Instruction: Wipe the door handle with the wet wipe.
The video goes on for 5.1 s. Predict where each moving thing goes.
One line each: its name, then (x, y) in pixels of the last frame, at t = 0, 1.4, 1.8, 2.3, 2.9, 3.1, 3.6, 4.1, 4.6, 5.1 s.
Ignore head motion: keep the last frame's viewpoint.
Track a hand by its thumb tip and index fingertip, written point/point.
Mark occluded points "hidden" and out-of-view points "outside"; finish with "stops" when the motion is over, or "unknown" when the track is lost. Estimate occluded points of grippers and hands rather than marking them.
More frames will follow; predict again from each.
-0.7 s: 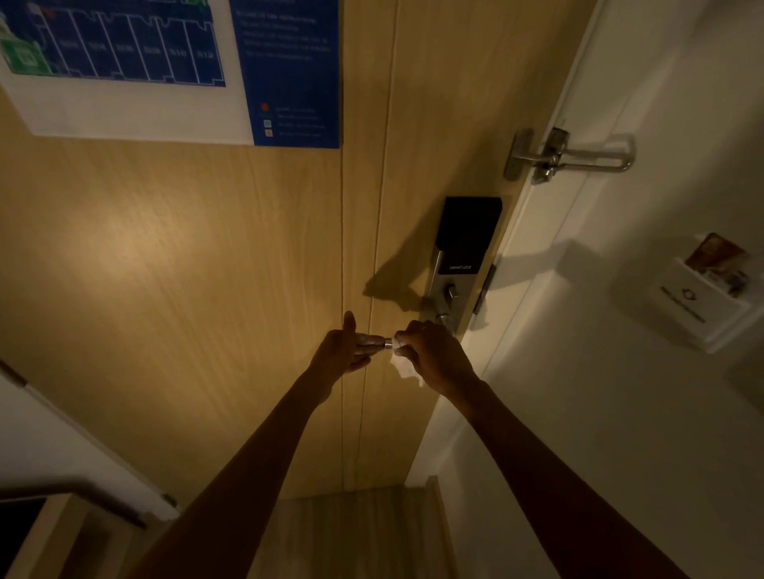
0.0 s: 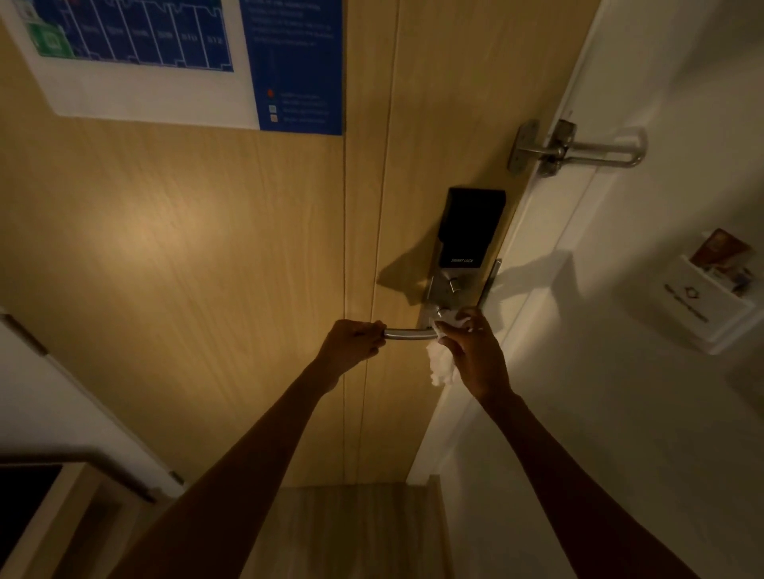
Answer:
white wet wipe: (442, 357) (440, 356) (435, 356) (428, 359) (403, 355) (424, 366) (429, 367) (446, 360) stops
left hand: (383, 327)/(387, 332) (353, 312)/(384, 332) (351, 313)/(384, 334) (349, 316)/(386, 336) (357, 320)/(388, 339) (361, 326)/(387, 344) (362, 327)/(386, 337) (359, 325)/(386, 336) (348, 314)/(387, 338) (348, 310)/(386, 337)
right hand: (438, 337)/(440, 322) (436, 348)/(433, 323) (432, 349)/(430, 324) (422, 347)/(420, 325) (403, 348)/(401, 328) (418, 342)/(415, 325) (421, 339)/(418, 329) (441, 345)/(439, 324) stops

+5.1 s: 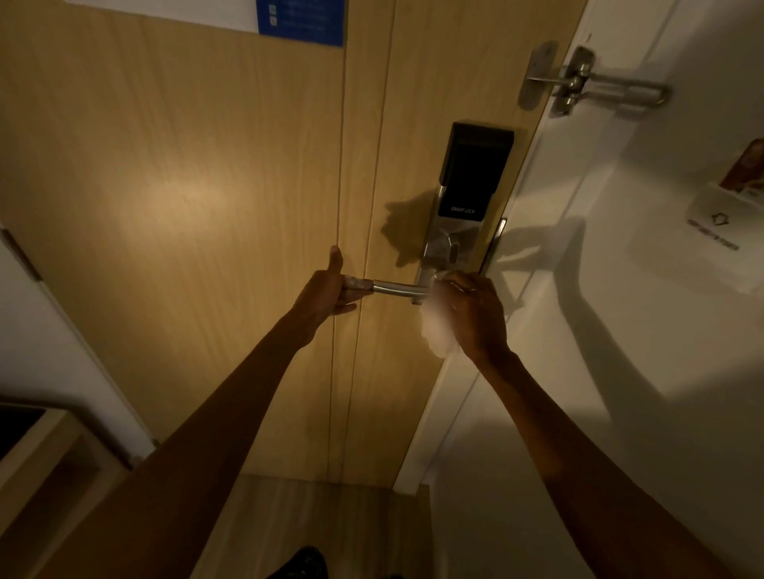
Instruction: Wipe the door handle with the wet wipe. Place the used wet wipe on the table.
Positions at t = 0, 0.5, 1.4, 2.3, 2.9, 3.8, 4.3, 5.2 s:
white wet wipe: (438, 322) (413, 322) (428, 319) (337, 311) outside outside outside outside
left hand: (335, 249)/(374, 284) (336, 250)/(374, 285) (338, 253)/(375, 282) (326, 294)/(322, 286) outside outside outside outside
right hand: (433, 307)/(438, 287) (411, 306)/(413, 282) (430, 295)/(432, 284) (327, 262)/(327, 269) outside outside outside outside

